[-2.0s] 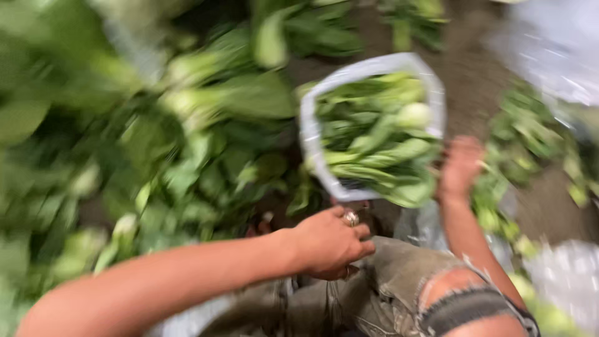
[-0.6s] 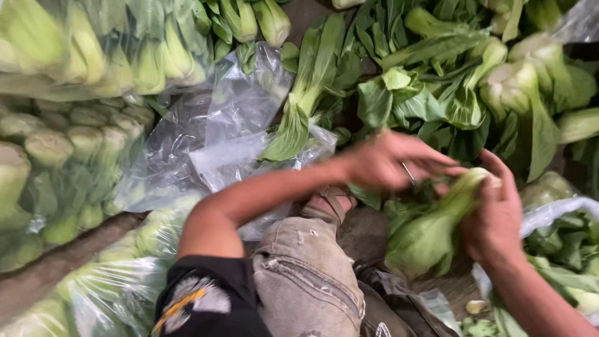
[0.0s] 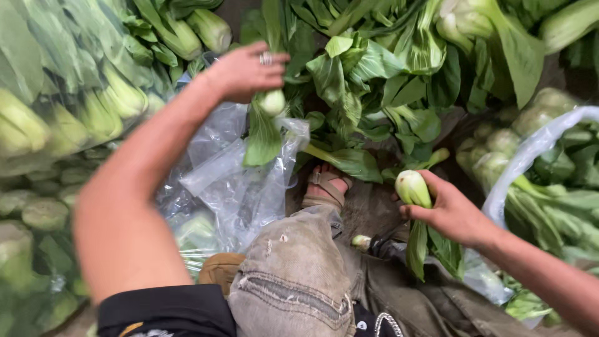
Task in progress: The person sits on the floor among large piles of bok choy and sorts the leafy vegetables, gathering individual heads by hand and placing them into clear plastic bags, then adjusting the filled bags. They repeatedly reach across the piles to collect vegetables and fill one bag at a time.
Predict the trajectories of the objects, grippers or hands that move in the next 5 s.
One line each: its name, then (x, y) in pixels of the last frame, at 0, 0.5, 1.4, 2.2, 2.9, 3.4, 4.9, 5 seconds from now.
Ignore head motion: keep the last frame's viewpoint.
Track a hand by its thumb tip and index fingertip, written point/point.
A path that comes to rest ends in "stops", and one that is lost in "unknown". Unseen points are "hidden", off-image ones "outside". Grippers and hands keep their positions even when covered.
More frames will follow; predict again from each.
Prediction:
clear plastic bag of bok choy with rolled rim: (533, 178) (533, 178) (533, 178) (578, 191) (569, 179) (569, 200) (563, 180) (563, 180)
small bok choy head: (418, 211) (459, 112) outside (572, 185) outside outside hidden hidden
bok choy head with round white base: (269, 110) (403, 107) outside (543, 177) (536, 192) (539, 180) hidden hidden
left hand: (258, 91)/(278, 82) (416, 141)/(403, 84) (567, 156)/(573, 118) (536, 178)/(518, 179) (577, 212)/(538, 213) outside/(587, 131) (422, 71)/(427, 69) (350, 63)/(357, 59)
right hand: (403, 210)/(399, 183) (426, 147)/(488, 83) (571, 217)/outside (506, 185)/(559, 158) (578, 208)/outside outside outside (447, 228)/(442, 203)

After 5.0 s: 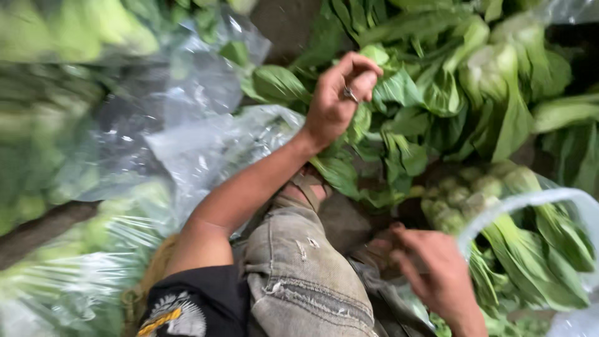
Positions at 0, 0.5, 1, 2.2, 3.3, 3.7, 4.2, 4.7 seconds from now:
clear plastic bag of bok choy with rolled rim: (510, 239) (510, 239) (510, 239) (538, 237) (510, 220) (517, 234) (514, 237) (524, 260)
pale green bok choy head: hidden outside hidden (538, 216) (537, 219) (544, 228) stops
left hand: (377, 75)/(383, 73) outside unknown
right hand: (409, 259)/(412, 235) (362, 257)/(360, 216) (369, 264)/(380, 233) (507, 227)/(544, 212) (549, 254)/(576, 242) outside (482, 236)/(535, 232) (468, 284)/(457, 282)

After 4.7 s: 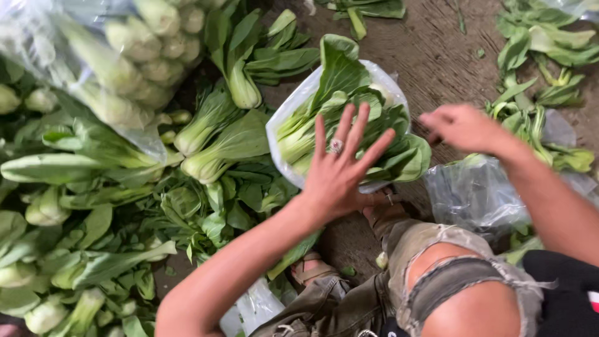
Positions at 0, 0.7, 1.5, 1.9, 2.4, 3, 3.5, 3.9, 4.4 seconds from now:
clear plastic bag of bok choy with rolled rim: (344, 126) (340, 126) (346, 125) (339, 126) (306, 147) stops
slender bok choy head: hidden hidden hidden hidden hidden hidden (126, 185) (133, 174) (142, 271)
large bok choy head with broad leaves: (225, 150) (225, 150) (225, 150) (225, 150) (225, 150) (225, 150) (225, 150) (225, 150) (210, 162)
left hand: (376, 200)/(384, 132) (375, 175)/(387, 153) (306, 81)/(303, 79) (293, 85)/(284, 72) (263, 216)/(261, 208) (170, 243)/(167, 244) (166, 200)/(155, 200) (147, 161)/(137, 166) (174, 259)/(158, 272)
right hand: (426, 118)/(431, 121) (417, 135)/(417, 143) (321, 141)/(331, 99) (326, 137)/(335, 102) (353, 99)/(352, 62) (358, 234)/(322, 232) (383, 253)/(345, 247) (368, 267)/(330, 259) (209, 185)/(191, 177)

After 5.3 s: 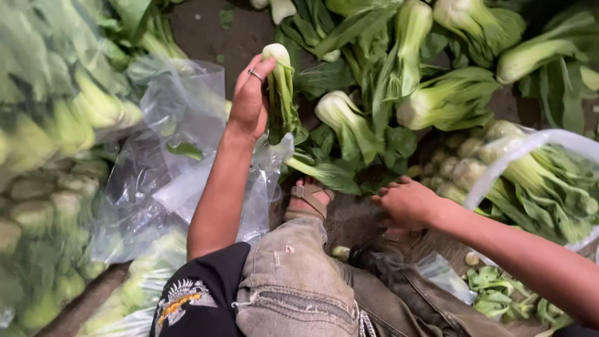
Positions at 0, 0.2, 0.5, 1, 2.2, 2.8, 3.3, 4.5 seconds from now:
clear plastic bag of bok choy with rolled rim: (519, 183) (519, 183) (519, 183) (519, 183) (458, 186) (490, 204) (513, 205) (510, 195)
slender bok choy head: (280, 89) (286, 96) (344, 116) (344, 111) hidden (339, 123) stops
large bok choy head with broad leaves: (445, 101) (445, 101) (433, 105) (439, 101) stops
plump bok choy head: (477, 23) (477, 23) (477, 23) (459, 16) outside (490, 226) (532, 191) (579, 171)
left hand: (271, 63)/(279, 56) (299, 80)/(296, 64) (360, 136)/(349, 102) (370, 133)/(370, 114) (578, 239)/outside (469, 241)/(515, 208) (518, 199)/(566, 181) (537, 125)/(534, 116)
right hand: (385, 224)/(376, 198) (372, 225)/(364, 197) (449, 117)/(452, 89) (445, 45)/outside (551, 158)/(548, 143) (565, 198)/(576, 185) outside (497, 191)/(524, 165)

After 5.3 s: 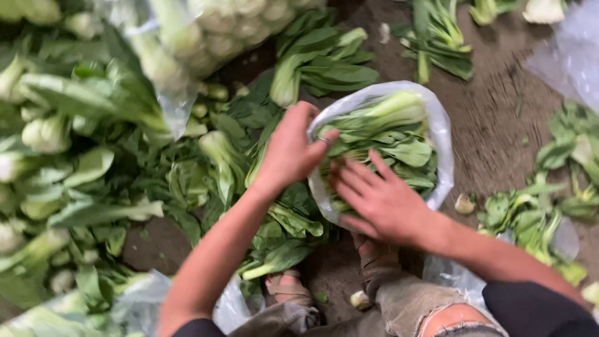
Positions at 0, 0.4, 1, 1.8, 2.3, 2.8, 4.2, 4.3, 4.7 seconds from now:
clear plastic bag of bok choy with rolled rim: (379, 154) (388, 178) (411, 209) (400, 141) (381, 151) stops
left hand: (331, 129)/(318, 117) (343, 225)/(358, 207) (360, 304)/(393, 289) (328, 118)/(327, 105) (222, 214)/(217, 213) (206, 200)/(206, 183) unknown
right hand: (344, 216)/(334, 175) (440, 171)/(428, 140) (502, 240)/(490, 228) (471, 77)/(465, 70) (335, 282)/(311, 262) (331, 289)/(308, 264) (354, 295)/(327, 270) (354, 287)/(329, 262) (342, 288)/(322, 261)

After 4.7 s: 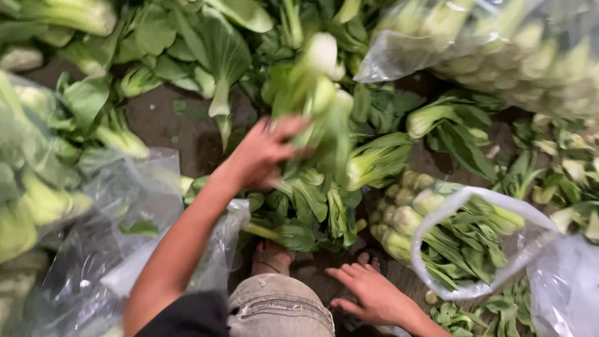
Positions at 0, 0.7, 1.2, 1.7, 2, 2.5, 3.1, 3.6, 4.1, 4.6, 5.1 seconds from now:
clear plastic bag of bok choy with rolled rim: (463, 236) (463, 236) (463, 236) (463, 236) (463, 236) (463, 236) (453, 245) (462, 264) (457, 260) (455, 248) (452, 247)
long leafy bok choy head: (311, 80) (254, 114) (241, 129) (241, 129) (241, 129) (241, 129) (241, 129) hidden hidden hidden hidden
bok choy head with round white base: hidden hidden (284, 250) (370, 257) (348, 282) (530, 277) (518, 284) (510, 289) (479, 259) (473, 243) (462, 250)
left hand: (291, 165)/(302, 143) (191, 179)/(205, 155) (247, 263)/(257, 240) (368, 274)/(382, 226) (375, 294)/(378, 268) (530, 228)/(532, 192) (518, 216)/(517, 199) (586, 327)/(563, 313) (581, 316)/(559, 302) (575, 288)/(553, 278) (567, 298)/(544, 280)
right hand: (335, 304)/(329, 270) (334, 310)/(317, 277) (329, 233)/(292, 240) (345, 271)/(345, 235) (351, 333)/(345, 302) (485, 273)/(538, 264) (476, 227)/(501, 214) (510, 234)/(535, 225) (506, 216)/(530, 208) (498, 200)/(520, 191) (490, 238)/(515, 230)

